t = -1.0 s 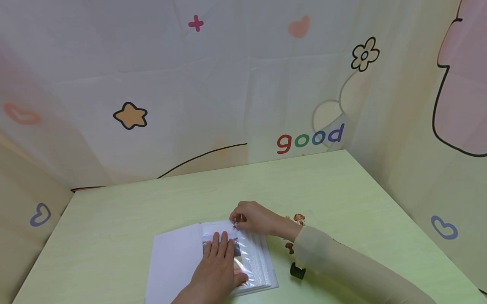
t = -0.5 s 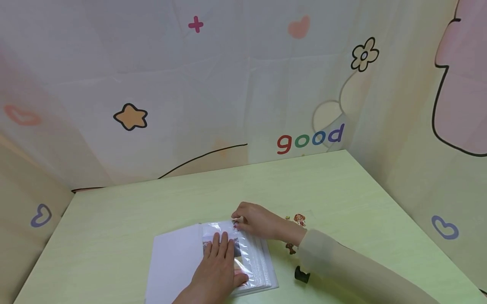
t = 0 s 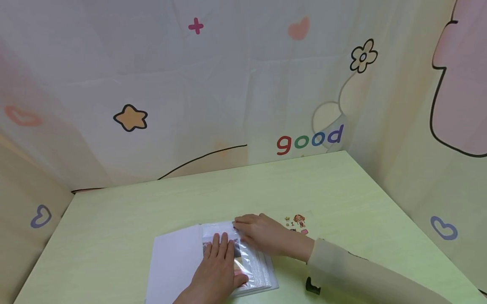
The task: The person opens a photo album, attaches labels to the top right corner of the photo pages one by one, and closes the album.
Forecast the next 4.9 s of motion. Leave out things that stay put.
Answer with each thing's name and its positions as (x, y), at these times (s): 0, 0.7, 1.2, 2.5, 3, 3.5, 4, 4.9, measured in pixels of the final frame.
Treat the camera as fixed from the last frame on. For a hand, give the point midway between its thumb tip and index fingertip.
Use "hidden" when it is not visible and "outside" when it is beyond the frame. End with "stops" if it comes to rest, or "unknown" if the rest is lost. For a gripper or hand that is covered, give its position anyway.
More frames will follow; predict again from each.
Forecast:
right hand: (241, 227) (242, 229) (242, 235) (245, 226) (240, 237) (241, 234) (242, 232) (239, 234)

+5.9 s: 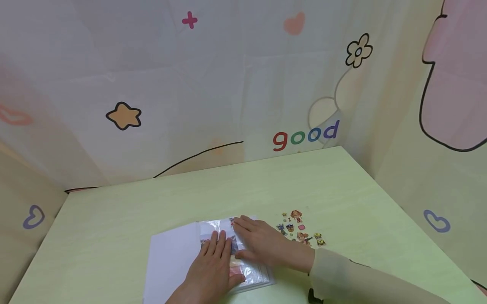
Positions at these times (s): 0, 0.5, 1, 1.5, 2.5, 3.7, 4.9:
right hand: (238, 231) (238, 229) (241, 221) (245, 213) (245, 218) (243, 219) (243, 222)

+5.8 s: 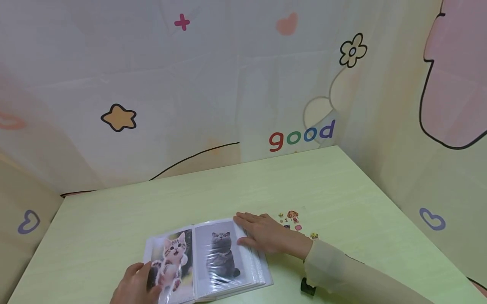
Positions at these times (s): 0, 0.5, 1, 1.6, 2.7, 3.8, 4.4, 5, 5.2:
right hand: (239, 223) (239, 223) (240, 222) (256, 203) (277, 222) (277, 225) stops

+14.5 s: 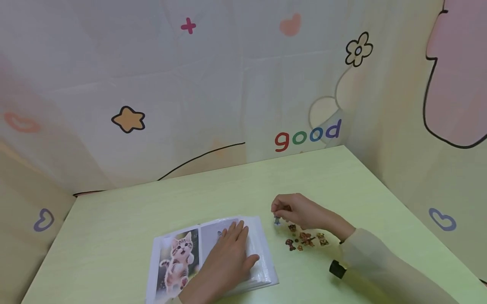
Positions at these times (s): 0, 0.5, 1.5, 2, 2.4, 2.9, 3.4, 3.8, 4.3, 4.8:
small blue-grey cartoon sticker: (277, 220) (247, 216) (209, 218) (196, 229) (194, 232) (194, 235) stops
left hand: (254, 234) (225, 238) (221, 254) (221, 254) (221, 254) (221, 255) (220, 255) (220, 255) (218, 256) (204, 251)
right hand: (275, 211) (249, 207) (214, 211) (200, 217) (196, 221) (195, 223) stops

